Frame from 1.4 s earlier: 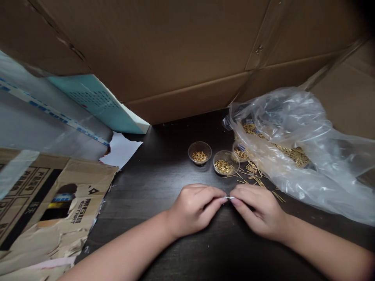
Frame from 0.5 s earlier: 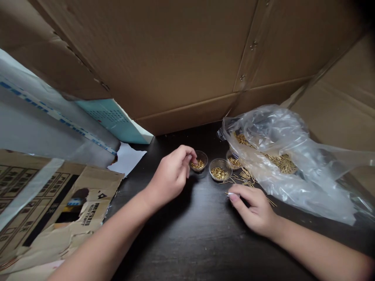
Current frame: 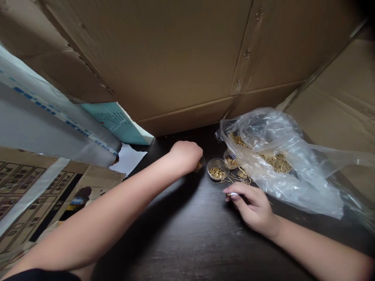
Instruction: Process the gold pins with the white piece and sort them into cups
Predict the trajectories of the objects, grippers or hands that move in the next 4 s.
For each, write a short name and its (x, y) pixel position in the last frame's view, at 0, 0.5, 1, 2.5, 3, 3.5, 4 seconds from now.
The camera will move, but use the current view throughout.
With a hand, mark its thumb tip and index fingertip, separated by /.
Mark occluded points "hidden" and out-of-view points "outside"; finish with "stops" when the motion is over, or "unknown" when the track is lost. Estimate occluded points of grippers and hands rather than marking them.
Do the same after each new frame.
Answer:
small white paper piece: hidden hidden (196, 166) (203, 198) (204, 199) (204, 198) (205, 195)
small white paper piece: (233, 194) (232, 190) (233, 189) (232, 198) (230, 195) (226, 199) (230, 199)
left hand: (194, 163)/(194, 164) (197, 161)/(198, 164) (210, 167)/(211, 171) (221, 196)/(221, 203) (221, 198)/(220, 200) (222, 196)/(219, 201) (222, 192)/(219, 198)
right hand: (231, 196)/(225, 195) (231, 192)/(224, 192) (231, 190)/(225, 190) (226, 198)/(223, 197) (226, 197)/(223, 197) (225, 199)/(217, 195) (227, 197)/(221, 196)

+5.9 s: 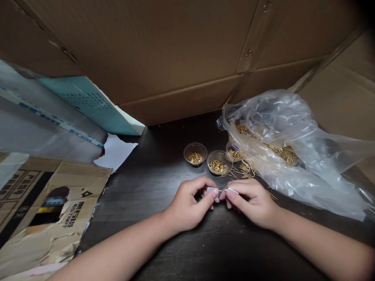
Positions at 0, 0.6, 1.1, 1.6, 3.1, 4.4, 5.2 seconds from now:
small white paper piece: (212, 190) (212, 190) (213, 193) (221, 195) (222, 200) (215, 197) (211, 193)
small white paper piece: (232, 191) (233, 193) (228, 193) (232, 190) (237, 198) (234, 190) (230, 188)
left hand: (219, 192)/(219, 196) (218, 192)/(220, 196) (218, 193)/(220, 197) (219, 200)/(224, 195) (225, 198)/(222, 202) (219, 196)/(219, 200) (215, 193)/(217, 197)
right hand: (227, 191)/(228, 205) (227, 193)/(222, 194) (224, 195)/(222, 203) (226, 192)/(224, 200) (230, 196)/(232, 208) (231, 193)/(230, 204) (230, 188)/(221, 187)

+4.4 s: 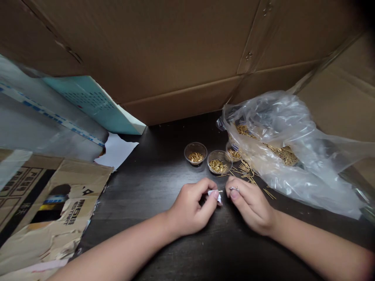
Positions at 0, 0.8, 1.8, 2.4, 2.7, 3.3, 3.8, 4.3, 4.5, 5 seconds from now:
small white paper piece: (215, 195) (211, 191) (212, 193) (211, 192) (212, 192) (212, 193) (213, 197) (211, 193) (211, 191) (209, 187)
small white paper piece: (234, 189) (230, 187) (226, 184) (229, 187) (230, 188) (230, 189) hidden hidden hidden (233, 185)
left hand: (219, 195)/(219, 198) (215, 192)/(217, 196) (217, 193)/(218, 198) (217, 192)/(218, 196) (217, 193)/(219, 197) (216, 193)/(217, 197) (214, 198)/(215, 201) (215, 198)/(216, 202) (215, 198)/(216, 202) (207, 185)/(214, 186)
right hand: (231, 191)/(230, 202) (229, 187)/(221, 186) (226, 185)/(220, 186) (226, 187)/(223, 191) (226, 189)/(224, 194) (226, 190)/(223, 194) (225, 194)/(222, 197) (224, 194)/(221, 198) (224, 195)/(220, 200) (229, 187)/(226, 187)

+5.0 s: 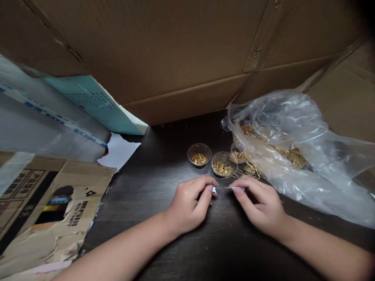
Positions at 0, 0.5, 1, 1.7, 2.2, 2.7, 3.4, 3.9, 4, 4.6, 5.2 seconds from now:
small white paper piece: (214, 190) (210, 192) (207, 194) (207, 199) hidden hidden hidden hidden hidden (206, 203) (213, 201)
small white paper piece: (238, 189) (234, 195) (236, 184) (251, 196) hidden hidden hidden hidden hidden (237, 194) (241, 193)
thin gold pin: (230, 188) (225, 194) (225, 191) (235, 208) hidden hidden hidden hidden hidden hidden hidden
short gold pin piece: (226, 188) (221, 194) (221, 190) (229, 207) hidden hidden hidden hidden hidden hidden hidden
thin gold pin: hidden hidden hidden hidden hidden hidden hidden hidden hidden (222, 200) (234, 203)
left hand: (212, 188)/(219, 190) (223, 199)/(224, 199) (218, 192)/(219, 196) (218, 203)/(221, 197) (218, 193)/(218, 196) (218, 193)/(218, 196) (218, 194)/(219, 197) (218, 197)/(220, 198) (218, 196)/(220, 198) (218, 202)/(222, 200) (232, 204)/(228, 209)
right hand: (235, 190)/(231, 191) (232, 198)/(225, 188) (239, 195)/(229, 191) (253, 210)/(247, 214) (315, 153)/(314, 157) (229, 163)/(233, 169) (244, 149)/(244, 154) (242, 153)/(243, 159) (242, 149)/(244, 157) (230, 204)/(222, 200) (233, 208)/(225, 199)

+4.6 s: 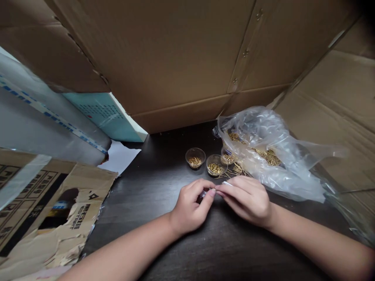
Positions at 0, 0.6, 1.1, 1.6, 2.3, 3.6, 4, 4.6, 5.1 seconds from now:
small white paper piece: (203, 194) (209, 193) (214, 186) (218, 189) (219, 190) (212, 190) stops
small white paper piece: (227, 184) (231, 184) (236, 181) (234, 179) (232, 182) hidden hidden hidden hidden
thin gold pin: (216, 190) (226, 191) (234, 192) (223, 188) (223, 190) (219, 188) stops
left hand: (214, 193)/(217, 191) (224, 193)/(221, 199) (220, 186)/(222, 181) (223, 187)/(219, 189) (220, 192)/(223, 188) (218, 190)/(217, 194) stops
right hand: (222, 193)/(216, 189) (225, 197)/(218, 189) (239, 192)/(234, 196) (228, 189)/(227, 189) (227, 190)/(225, 191) (225, 163)/(211, 160) (226, 163)/(224, 168) (217, 164)/(218, 167) (218, 165)/(219, 170)

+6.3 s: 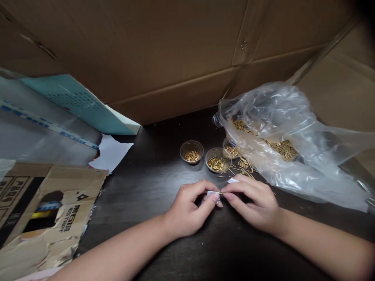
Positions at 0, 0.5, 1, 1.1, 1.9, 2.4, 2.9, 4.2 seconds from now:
small white paper piece: (233, 181) (236, 181) (237, 181) (235, 184) (236, 183) (238, 186) (241, 189) (234, 183)
left hand: (220, 196)/(222, 198) (219, 197)/(222, 199) (221, 196)/(222, 198) (223, 196)/(223, 199) (229, 198)/(223, 203) (226, 198)/(223, 201) (224, 198)/(222, 202) (216, 200)/(221, 198)

